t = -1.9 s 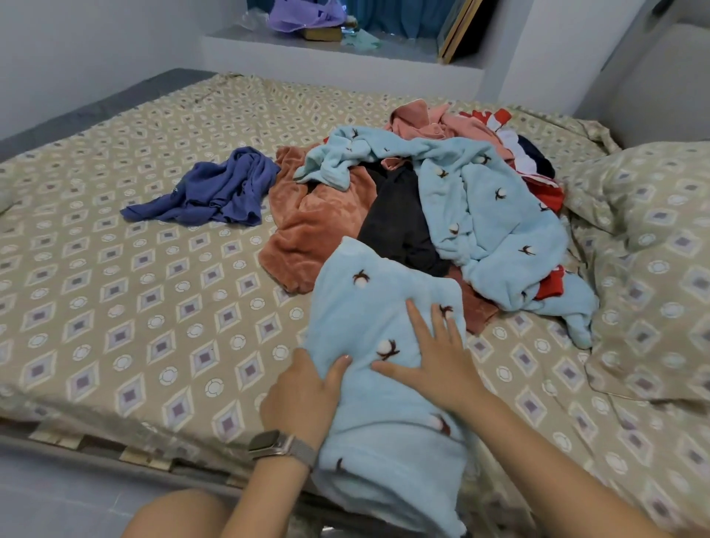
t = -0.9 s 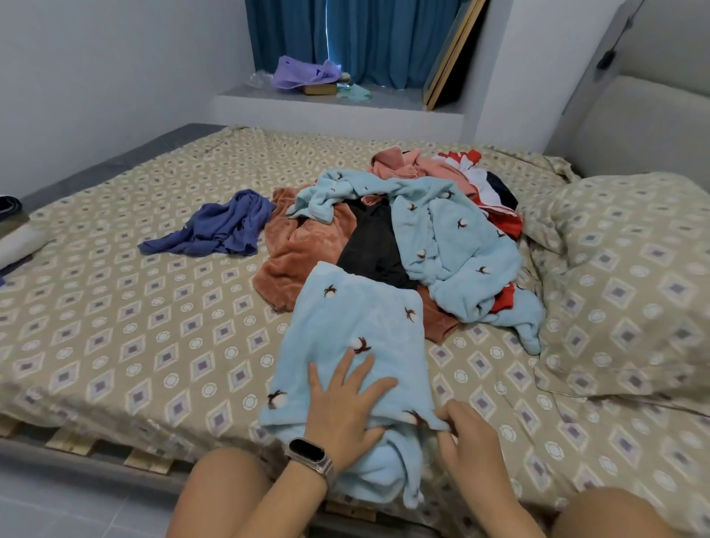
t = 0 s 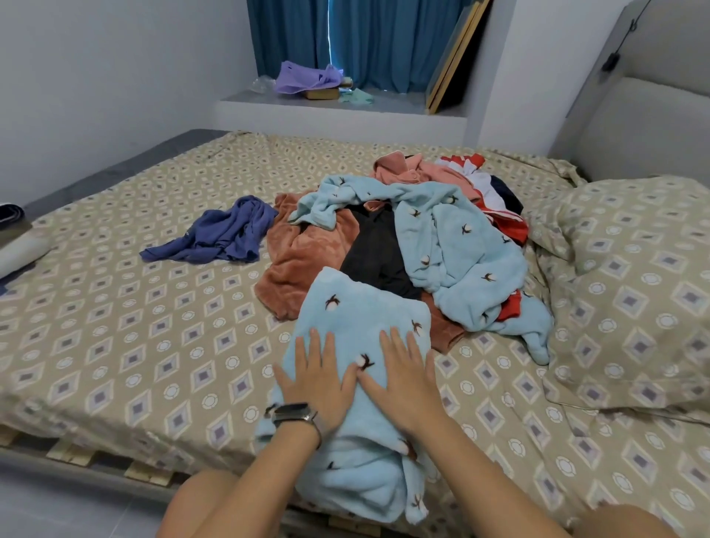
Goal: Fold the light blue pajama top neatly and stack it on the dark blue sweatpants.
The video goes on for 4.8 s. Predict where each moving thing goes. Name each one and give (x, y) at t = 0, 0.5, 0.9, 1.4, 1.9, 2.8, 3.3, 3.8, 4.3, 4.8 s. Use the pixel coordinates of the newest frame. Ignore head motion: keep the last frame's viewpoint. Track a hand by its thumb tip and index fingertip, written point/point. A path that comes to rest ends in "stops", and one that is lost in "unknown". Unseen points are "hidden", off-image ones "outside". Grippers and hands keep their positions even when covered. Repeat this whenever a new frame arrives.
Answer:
light blue pajama top: (357, 386) (355, 394) (355, 394) (355, 394) (356, 389) (215, 281) outside outside outside outside
left hand: (357, 358)/(328, 328) (335, 373)/(311, 340) (357, 374)/(288, 366) (346, 380)/(287, 372) (336, 340)/(320, 359) (167, 242)/(151, 242) outside outside outside outside
right hand: (358, 367)/(384, 325) (350, 379)/(380, 346) (335, 320)/(327, 293) (336, 327)/(336, 308) (398, 370)/(403, 391) (243, 232)/(260, 226) outside outside outside outside

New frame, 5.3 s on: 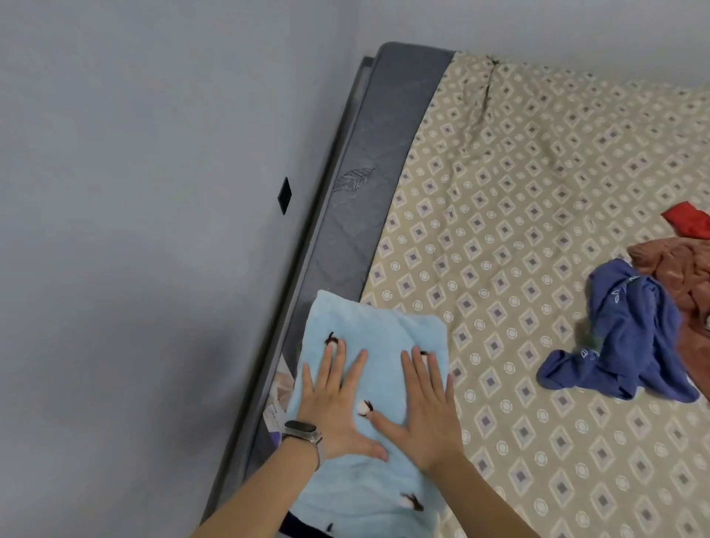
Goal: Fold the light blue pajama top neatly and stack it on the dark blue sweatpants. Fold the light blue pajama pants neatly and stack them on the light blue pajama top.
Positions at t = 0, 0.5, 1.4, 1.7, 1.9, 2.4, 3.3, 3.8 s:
light blue pajama top: (366, 419) (376, 392) stops
left hand: (391, 452)/(360, 346) (398, 431)/(362, 347) outside/(664, 489) outside outside outside outside outside
right hand: (371, 407)/(410, 349) (374, 398)/(411, 349) outside outside outside outside outside outside

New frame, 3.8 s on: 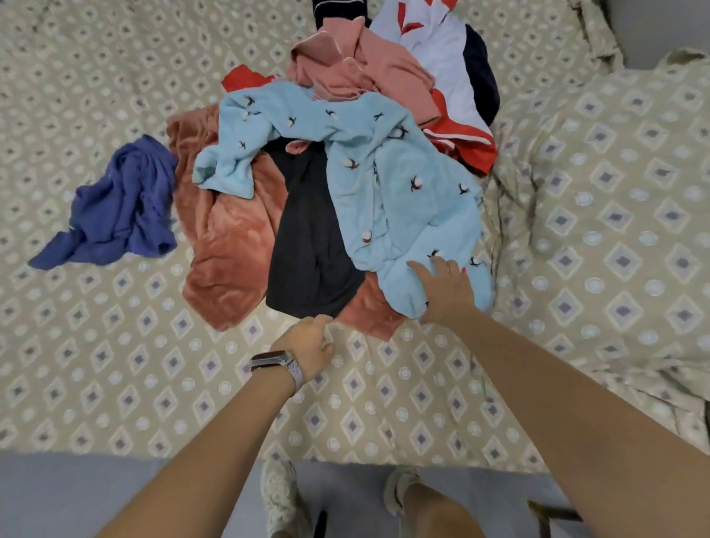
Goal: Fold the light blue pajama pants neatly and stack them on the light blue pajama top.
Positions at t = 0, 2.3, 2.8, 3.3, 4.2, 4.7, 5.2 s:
light blue pajama pants: (394, 194) hidden (352, 409) (361, 351) outside outside outside

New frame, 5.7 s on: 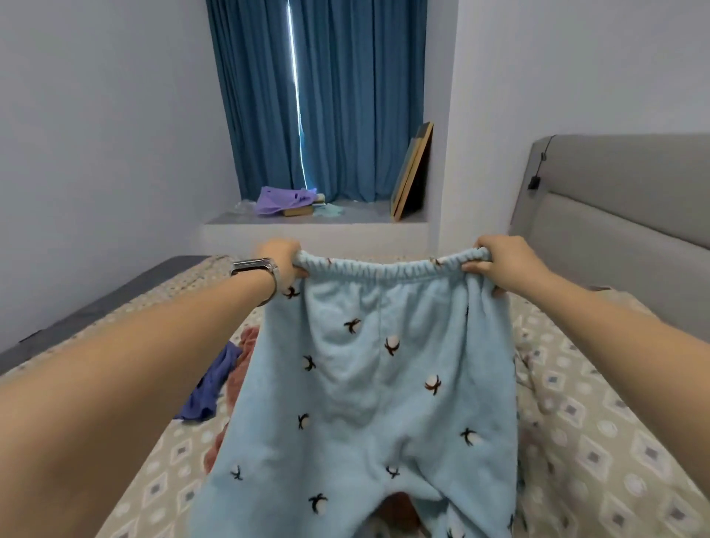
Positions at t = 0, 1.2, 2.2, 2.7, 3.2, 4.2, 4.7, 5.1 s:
light blue pajama pants: (383, 444) (347, 449) outside (358, 522) (352, 482) (355, 488) (353, 454) (349, 451)
left hand: (305, 274)/(295, 264) (353, 466)/(340, 440) outside outside outside/(395, 499) (372, 470)/(356, 472) (381, 491)/(379, 474) (384, 501)/(378, 472)
right hand: (460, 264)/(477, 263) (433, 462)/(448, 468) outside outside (422, 527)/(426, 498) (447, 485)/(456, 475) (416, 401)/(427, 373) (424, 336)/(432, 328)

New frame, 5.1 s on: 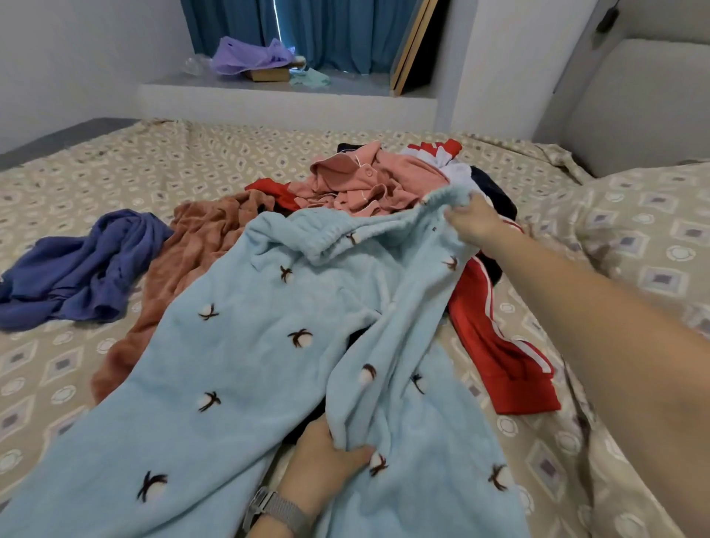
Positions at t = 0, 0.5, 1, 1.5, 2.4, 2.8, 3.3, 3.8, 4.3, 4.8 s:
light blue pajama pants: (322, 372) (323, 384) (348, 391) (349, 375) (343, 401) (335, 442) (338, 494) (322, 467) outside outside
left hand: (374, 447)/(366, 406) (380, 436)/(375, 419) (393, 315)/(384, 327) (355, 292)/(346, 319) (371, 351)/(354, 387) outside/(307, 499) outside outside outside outside
right hand: (445, 213)/(456, 204) (427, 350)/(429, 362) (443, 341)/(441, 354) (438, 364)/(455, 380) (473, 446)/(479, 457) outside outside outside outside outside

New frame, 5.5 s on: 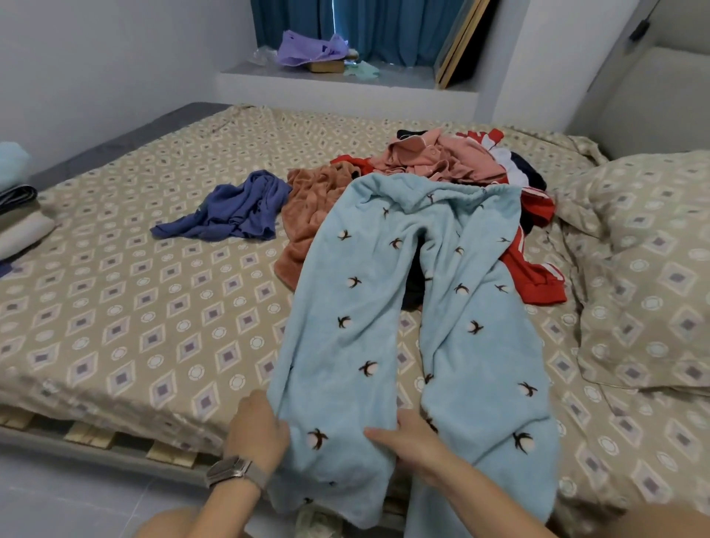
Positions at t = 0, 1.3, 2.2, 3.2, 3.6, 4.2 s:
light blue pajama pants: (416, 322) (425, 245) (439, 227) (430, 284) (442, 291) (461, 291)
left hand: (282, 417)/(268, 403) (427, 161)/(418, 169) (427, 137)/(434, 150) (442, 173)/(421, 171) (444, 162)/(420, 167) (471, 162)/(467, 142)
right hand: (360, 430)/(365, 415) (494, 183)/(496, 186) (475, 127)/(471, 138) (465, 228)/(435, 203) (479, 228)/(488, 202) (475, 195)/(471, 82)

